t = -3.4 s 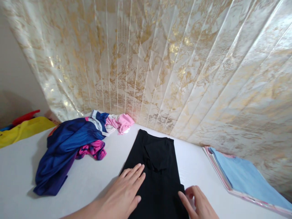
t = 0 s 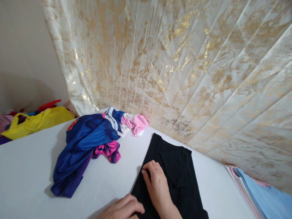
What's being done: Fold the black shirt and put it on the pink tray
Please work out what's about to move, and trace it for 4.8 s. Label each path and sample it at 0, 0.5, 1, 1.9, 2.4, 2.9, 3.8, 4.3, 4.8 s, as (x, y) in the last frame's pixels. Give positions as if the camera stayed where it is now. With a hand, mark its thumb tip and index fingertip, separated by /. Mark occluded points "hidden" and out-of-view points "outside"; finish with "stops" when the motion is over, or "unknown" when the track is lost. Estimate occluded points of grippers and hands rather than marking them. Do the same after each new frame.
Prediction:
black shirt with colorful elephant print: (170, 181) (169, 180) (169, 180) (169, 180) (168, 176) (167, 171) (174, 188) (173, 202) (170, 201)
right hand: (146, 170)/(143, 172) (171, 211)/(169, 188) (185, 210)/(183, 188) unknown

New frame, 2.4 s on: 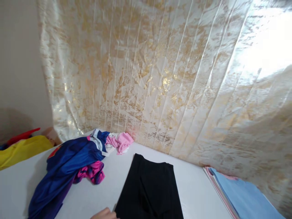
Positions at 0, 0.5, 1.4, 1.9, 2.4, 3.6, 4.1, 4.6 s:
black shirt with colorful elephant print: (152, 189) (151, 184) (155, 198) (154, 211) (153, 213) (151, 214) (145, 209) (147, 209)

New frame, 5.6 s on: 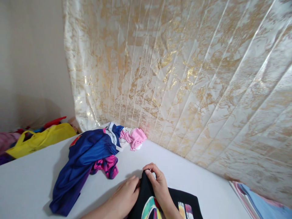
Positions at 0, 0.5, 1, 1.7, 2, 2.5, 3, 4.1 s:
black shirt with colorful elephant print: (164, 206) (166, 207) (161, 216) (169, 207) (168, 205) (167, 203) (165, 197) (164, 196)
left hand: (139, 185)/(141, 190) (141, 197)/(134, 204) (130, 207)/(125, 216) (145, 186)/(142, 196) (143, 185)/(138, 204) (146, 196)/(138, 210) (144, 199)/(139, 206) (141, 201)/(139, 202)
right hand: (146, 170)/(144, 171) (146, 167)/(147, 178) (140, 173)/(141, 182) (154, 166)/(155, 171) (153, 167)/(153, 170) (150, 169)/(150, 172) (146, 161)/(141, 170) (154, 170)/(151, 171)

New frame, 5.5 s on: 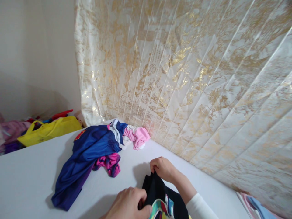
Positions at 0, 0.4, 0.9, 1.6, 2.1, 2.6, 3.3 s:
black shirt with colorful elephant print: (167, 204) (169, 210) (172, 218) outside outside outside outside
left hand: (147, 207)/(143, 214) (138, 215)/(136, 217) (128, 217)/(136, 191) outside/(164, 198) outside/(164, 197) outside/(164, 197) (156, 214)/(151, 182)
right hand: (157, 169)/(152, 176) (148, 170)/(143, 176) (153, 192)/(150, 175) outside/(175, 200) outside/(208, 211) outside/(208, 206) outside/(209, 212)

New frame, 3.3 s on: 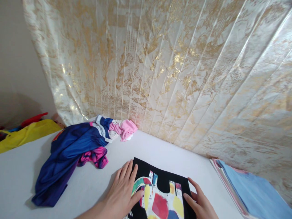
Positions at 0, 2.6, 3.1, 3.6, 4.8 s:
black shirt with colorful elephant print: (160, 196) (155, 181) (156, 181) (158, 179) (159, 179)
left hand: (142, 190)/(138, 166) (130, 181)/(138, 179) (137, 176)/(149, 174) (148, 183)/(160, 182) (143, 197)/(151, 197)

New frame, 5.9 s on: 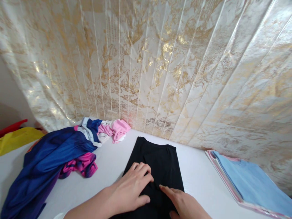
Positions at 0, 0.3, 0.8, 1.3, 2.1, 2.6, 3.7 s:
left hand: (149, 202)/(153, 184) (136, 192)/(136, 182) (133, 176)/(141, 174) (147, 218)/(158, 189) (153, 194)/(163, 184) outside/(178, 200) (173, 191)/(176, 186)
right hand: (180, 216)/(160, 186) (171, 209)/(157, 191) (169, 194)/(161, 183) (157, 203)/(157, 180) (187, 199)/(185, 197) (202, 218)/(196, 215) (189, 194)/(184, 187)

